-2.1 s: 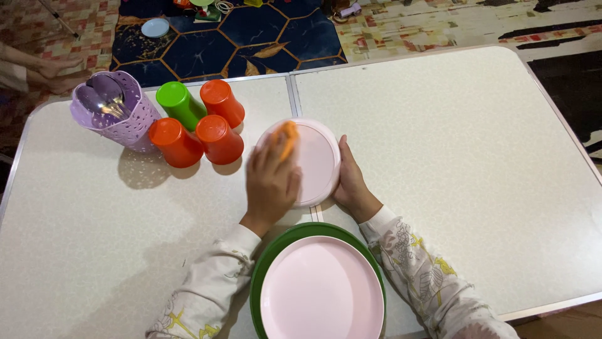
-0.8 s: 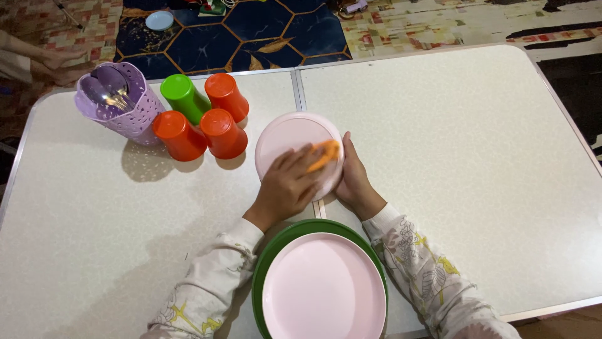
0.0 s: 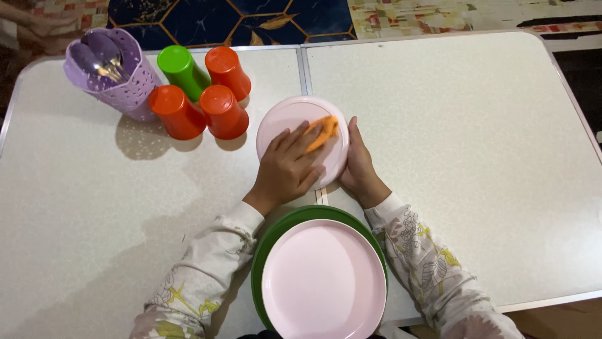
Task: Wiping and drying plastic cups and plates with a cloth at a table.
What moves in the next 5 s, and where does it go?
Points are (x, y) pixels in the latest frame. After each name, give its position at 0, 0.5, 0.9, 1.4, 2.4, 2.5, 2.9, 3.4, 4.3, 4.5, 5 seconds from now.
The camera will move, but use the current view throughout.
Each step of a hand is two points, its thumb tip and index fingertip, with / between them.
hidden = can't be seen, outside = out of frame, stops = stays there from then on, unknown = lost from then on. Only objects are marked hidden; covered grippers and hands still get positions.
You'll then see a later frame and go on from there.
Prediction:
orange cloth: (321, 133) (302, 118) (316, 129) (316, 117) (313, 162) (306, 163) (264, 163) (261, 149) (287, 182) (283, 192) (257, 157)
pink plastic plate: (303, 142) (305, 145) (304, 146) (302, 148) (299, 171) (298, 173) (302, 185) (290, 185) (298, 170) (303, 176) (309, 197)
left hand: (322, 166)/(327, 140) (316, 155)/(309, 121) (324, 164)/(321, 130) (325, 157)/(324, 121) (305, 194)/(291, 162) (284, 180)/(291, 158) (219, 137)/(257, 145) (229, 123)/(256, 144) (298, 185)/(274, 179) (276, 187)/(269, 186) (219, 118)/(245, 141)
right hand: (355, 119)/(321, 118) (355, 117)/(321, 119) (355, 119)/(321, 120) (352, 120)/(319, 119) (315, 196)/(314, 187) (302, 203)/(301, 190) (306, 219)/(307, 203) (316, 214)/(316, 206) (303, 215)/(310, 203) (305, 221)/(315, 204) (340, 225)/(354, 214)

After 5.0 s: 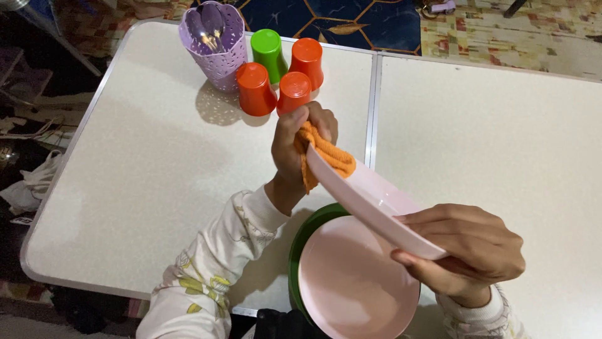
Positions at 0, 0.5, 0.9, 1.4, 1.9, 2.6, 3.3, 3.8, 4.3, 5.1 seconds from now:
orange cloth: (323, 153) (338, 176) (305, 174) (285, 169) (285, 168) (287, 165) (287, 162) (285, 163) (286, 164) (273, 116)
pink plastic plate: (374, 202) (416, 161) (443, 115) (384, 98) (373, 87) (365, 96) (364, 105) stops
pink plastic plate: (358, 279) (358, 279) (358, 279) (358, 279) (358, 279) (358, 279) (358, 279) (357, 274) (365, 264) (403, 224)
left hand: (300, 109)/(316, 135) (335, 127)/(353, 133) (289, 144)/(300, 162) (270, 145)/(279, 161) (271, 144)/(279, 160) (271, 143)/(281, 157) (272, 144)/(282, 154) (269, 144)/(280, 153) (271, 146)/(282, 152) (272, 118)/(257, 74)
right hand: (400, 237)/(413, 231) (484, 207)/(472, 216) (535, 134)/(506, 101) (433, 87)/(415, 91) (413, 79)/(407, 94) (401, 92)/(412, 102) (374, 325)/(359, 311) (383, 322)/(372, 310) (396, 321)/(392, 313) (474, 254)/(446, 235)

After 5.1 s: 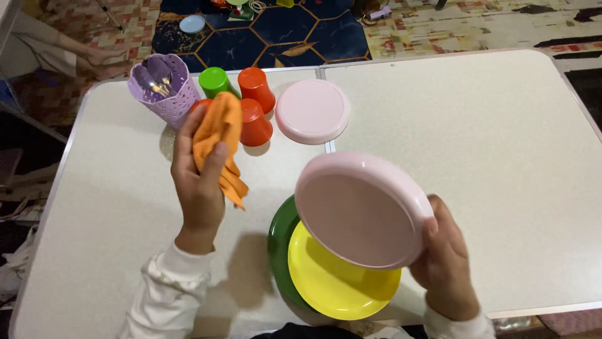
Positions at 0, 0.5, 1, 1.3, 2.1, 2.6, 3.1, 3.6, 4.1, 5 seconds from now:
orange cloth: (220, 139) (357, 221) (326, 155) (354, 203) (349, 191) (342, 184) (338, 219) (325, 170) (377, 228) (373, 219)
pink plastic plate: (364, 210) (329, 228) (331, 228) (333, 227) (331, 227) (329, 226) (327, 228) (326, 229) (325, 228) (325, 224)
left hand: (218, 141)/(197, 105) (374, 263)/(395, 228) (321, 191)/(324, 146) (359, 257)/(376, 213) (358, 242)/(362, 192) (341, 226)/(338, 171) (373, 259)/(382, 230) (329, 194)/(330, 150) (378, 259)/(393, 216) (371, 245)/(382, 203)
right hand: (429, 222)/(405, 211) (395, 207)/(362, 200) (392, 203)/(350, 195) (395, 209)/(356, 199) (392, 208)/(355, 194) (390, 207)/(352, 194) (389, 213)/(354, 206) (383, 206)/(345, 196) (391, 215)/(360, 198) (387, 205)/(349, 196)

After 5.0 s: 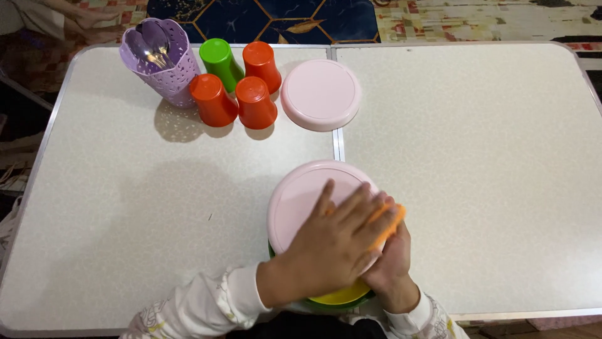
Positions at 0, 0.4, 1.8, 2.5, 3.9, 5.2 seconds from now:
orange cloth: (384, 222) (322, 162) (326, 225) (323, 199) (360, 201) (319, 176)
left hand: (380, 249)/(396, 206) (327, 184)/(315, 137) (380, 258)/(397, 223) (371, 232)/(372, 181) (375, 247)/(371, 183) (352, 209)/(326, 157)

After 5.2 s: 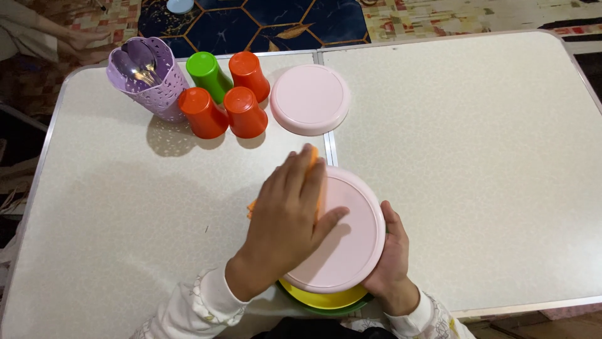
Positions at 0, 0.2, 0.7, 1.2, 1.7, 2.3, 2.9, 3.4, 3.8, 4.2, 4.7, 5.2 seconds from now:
orange cloth: (310, 179) (322, 208) (333, 192) (337, 208) (329, 191) (360, 227) (314, 188) (342, 205) (328, 180) (368, 224) (327, 191) (374, 274)
pink plastic plate: (325, 229) (323, 226) (325, 227) (326, 225) (325, 230) (328, 221) (332, 226) (332, 232) (339, 226) (332, 227) (354, 233) (328, 236)
left hand: (345, 210)/(316, 160) (374, 264)/(375, 213) (364, 232)/(363, 181) (377, 269)/(378, 207) (361, 243)/(352, 178) (395, 309)/(408, 241) (375, 232)/(352, 163) (363, 248)/(384, 193) (371, 219)/(347, 156) (396, 273)/(398, 211) (351, 213)/(325, 152) (394, 338)/(405, 296)
right hand: (386, 205)/(344, 196) (389, 210)/(357, 200) (386, 206)/(348, 194) (388, 213)/(358, 196) (385, 208)/(346, 195) (406, 222)/(375, 204) (399, 206)/(356, 191) (399, 213)/(365, 199) (407, 213)/(363, 196) (407, 218)/(373, 198) (417, 253)/(372, 230) (368, 298)/(370, 279)

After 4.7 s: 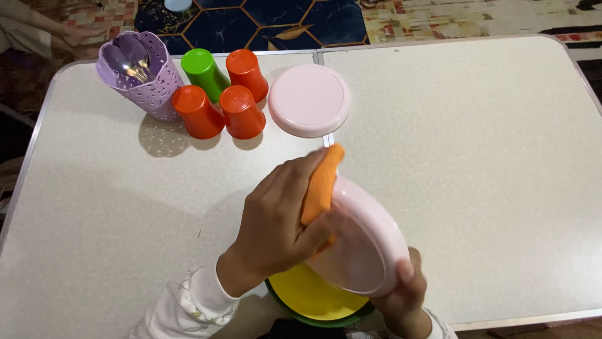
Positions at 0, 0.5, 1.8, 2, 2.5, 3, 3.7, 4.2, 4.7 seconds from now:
orange cloth: (321, 190) (366, 275) (301, 282) (313, 292) (256, 231) (268, 197) (313, 271) (266, 202) (282, 195)
pink plastic plate: (350, 234) (323, 236) (298, 217) (308, 220) (337, 259) (348, 259) (306, 208) (342, 270) (346, 201)
left hand: (344, 213)/(320, 150) outside/(398, 299) (318, 324)/(298, 261) (319, 334)/(315, 276) (235, 241)/(274, 214) (245, 163)/(281, 193) (323, 309)/(312, 253) (242, 184)/(280, 185) (287, 140)/(296, 157)
right hand: (413, 254)/(368, 231) (362, 300)/(365, 280) (375, 326)/(334, 272) (433, 326)/(342, 286) (507, 292)/(401, 301) (465, 249)/(396, 284) (415, 302)/(345, 276) (471, 251)/(391, 283) (437, 243)/(366, 195)

